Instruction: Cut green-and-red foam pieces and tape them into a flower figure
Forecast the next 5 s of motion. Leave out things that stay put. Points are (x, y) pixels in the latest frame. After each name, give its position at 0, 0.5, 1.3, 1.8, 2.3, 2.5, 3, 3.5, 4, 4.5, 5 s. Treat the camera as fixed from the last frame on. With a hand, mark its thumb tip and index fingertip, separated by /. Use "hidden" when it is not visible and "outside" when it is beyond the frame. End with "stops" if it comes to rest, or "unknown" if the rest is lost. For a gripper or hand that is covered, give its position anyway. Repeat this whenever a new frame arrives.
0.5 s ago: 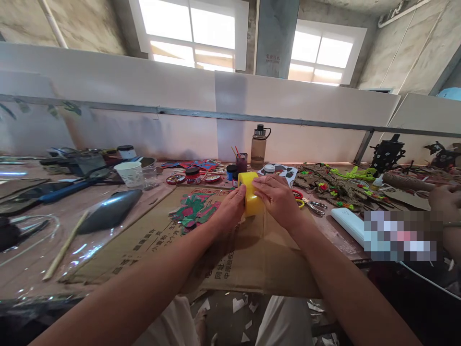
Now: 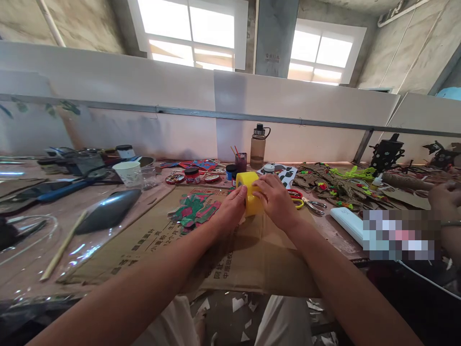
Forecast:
yellow tape roll: (249, 192) (247, 193) (239, 179) (230, 182) (231, 184) (234, 179) (253, 186) (251, 186) (247, 184) stops
right hand: (255, 191)/(248, 189) (251, 193)/(242, 184) (251, 179)/(250, 176) (245, 182)/(238, 177) (245, 180)/(239, 174) (238, 196)/(243, 167) (266, 189)/(259, 173) (255, 188)/(247, 168) (248, 181)/(243, 176) (249, 182)/(247, 178) (251, 183)/(251, 183)

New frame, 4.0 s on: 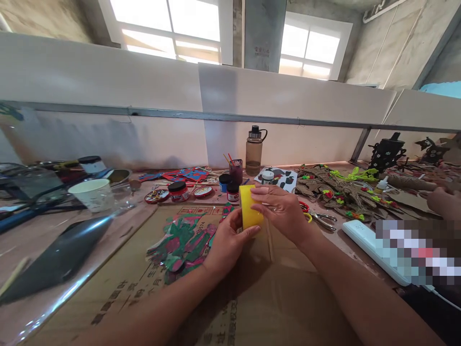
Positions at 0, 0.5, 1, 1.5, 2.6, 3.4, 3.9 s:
right hand: (252, 206)/(245, 199) (252, 204)/(249, 198) (254, 204)/(255, 204) (255, 204)/(259, 205) (267, 201)/(263, 206) (260, 205)/(261, 208) (262, 203)/(262, 207)

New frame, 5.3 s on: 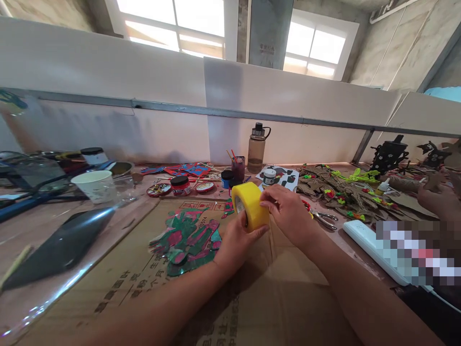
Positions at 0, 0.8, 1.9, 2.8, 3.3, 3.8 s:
left hand: (267, 226)/(259, 217) (265, 224)/(259, 214) (267, 226)/(261, 216) (267, 225)/(263, 215) (264, 213)/(257, 200) (266, 211)/(257, 200)

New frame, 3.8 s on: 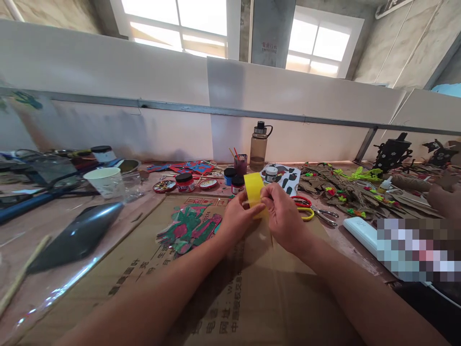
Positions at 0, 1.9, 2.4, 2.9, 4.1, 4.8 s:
green foam cutout with red center: (181, 231) (181, 231) (187, 212) (193, 193) (237, 146) (227, 175)
left hand: (267, 206)/(258, 196) (249, 217)/(245, 200) unknown
right hand: (265, 200)/(263, 205) (292, 187)/(291, 191) (287, 190)/(286, 194) (290, 190)/(289, 194) (287, 176)/(291, 174) (257, 211)/(262, 195)

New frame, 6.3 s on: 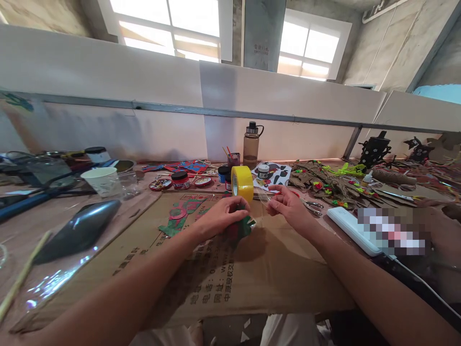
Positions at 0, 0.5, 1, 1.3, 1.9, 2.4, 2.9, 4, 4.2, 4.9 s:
yellow tape roll: (242, 184) (250, 184) (245, 185) (242, 182) (240, 179) (239, 177) (239, 177) (237, 173) stops
green foam cutout with red center: (241, 227) (229, 237) (229, 237) (229, 237) (229, 237) (232, 238) hidden (228, 138) (228, 138) (220, 131)
left hand: (248, 213)/(247, 212) (259, 186)/(259, 175) (257, 167)/(256, 173) (257, 154)/(255, 167) (236, 178)/(231, 172) (234, 232)/(240, 215) unknown
right hand: (267, 202)/(268, 192) (266, 184)/(261, 174) (263, 178)/(266, 151) (258, 160)/(259, 151) (260, 143)/(261, 149) (252, 139)/(254, 144) (250, 137)/(251, 142) (247, 133)/(249, 137) stops

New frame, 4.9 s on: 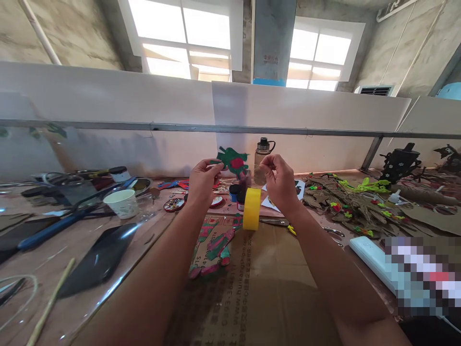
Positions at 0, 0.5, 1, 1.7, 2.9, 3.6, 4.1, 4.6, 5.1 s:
yellow tape roll: (251, 209) (252, 209) (251, 209) (251, 213) (251, 251) (255, 257) (253, 279) (278, 342) (272, 274)
green foam cutout with red center: (234, 161) (237, 159) (233, 164) (250, 171) (261, 191) (255, 192) (262, 199) (269, 206) (247, 174)
left hand: (226, 166)/(219, 165) (234, 167)/(226, 167) (240, 178)/(232, 170) (257, 175)/(252, 172) (278, 201)/(275, 196) (265, 200)/(259, 195) unknown
right hand: (263, 165)/(264, 169) (263, 164)/(265, 168) (264, 164)/(266, 167) (263, 169)/(262, 173) (264, 169)/(264, 173) (277, 165)/(278, 173) (274, 175)/(272, 182) (291, 169)/(288, 175) (292, 158)/(289, 163)

